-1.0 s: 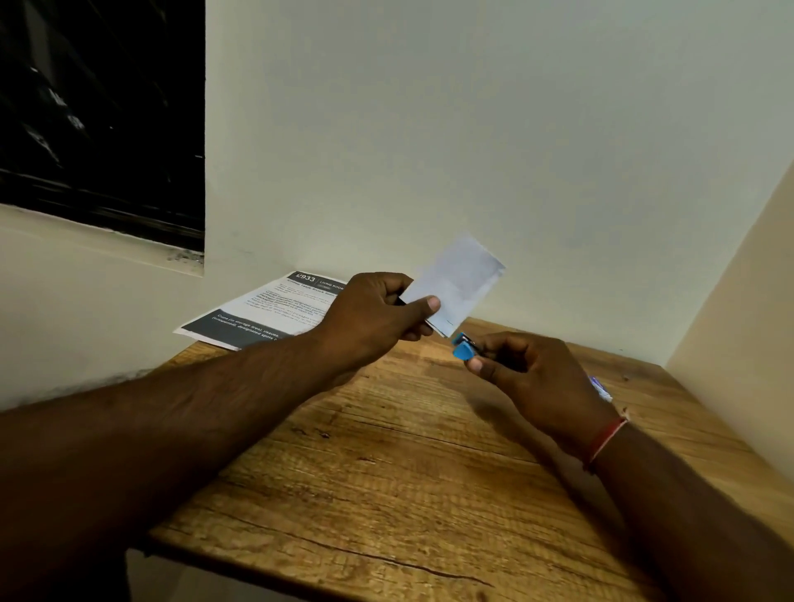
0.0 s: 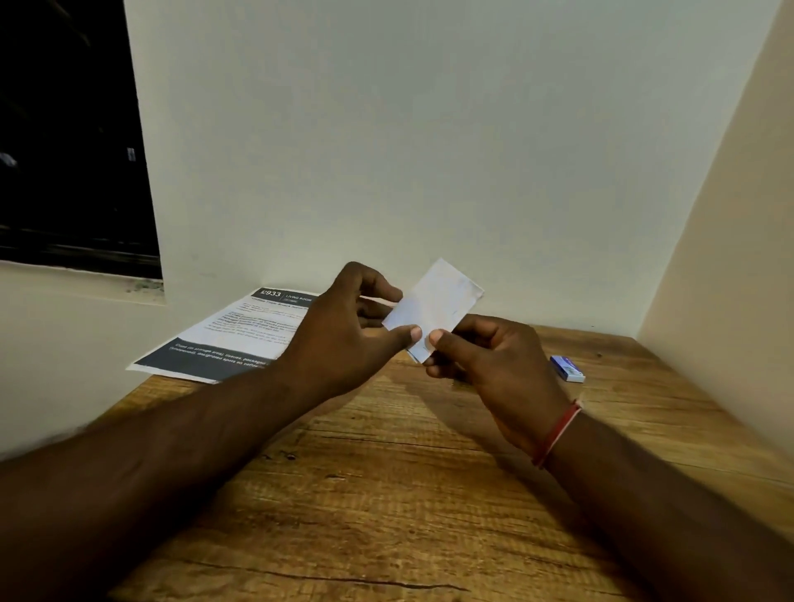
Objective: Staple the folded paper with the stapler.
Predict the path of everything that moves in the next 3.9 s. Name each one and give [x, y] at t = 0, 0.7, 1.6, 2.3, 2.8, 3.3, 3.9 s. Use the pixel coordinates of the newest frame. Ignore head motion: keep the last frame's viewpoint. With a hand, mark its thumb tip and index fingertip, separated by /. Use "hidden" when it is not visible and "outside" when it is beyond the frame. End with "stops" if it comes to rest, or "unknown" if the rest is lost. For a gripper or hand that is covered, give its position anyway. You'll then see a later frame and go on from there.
folded white paper: [433, 308] [424, 299] [429, 313] [422, 306] [407, 312] [412, 319] [334, 304]
left hand: [417, 333]/[390, 301] [416, 315]/[412, 320] [424, 329]/[423, 329] [415, 324]/[416, 334] [408, 333]/[407, 310] [410, 341]/[410, 301] [328, 293]/[333, 284]
right hand: [440, 334]/[434, 328] [434, 328]/[422, 296] [442, 327]/[440, 333] [439, 336]/[431, 349] [457, 315]/[429, 338] [441, 341]/[453, 278] [471, 342]/[480, 313]

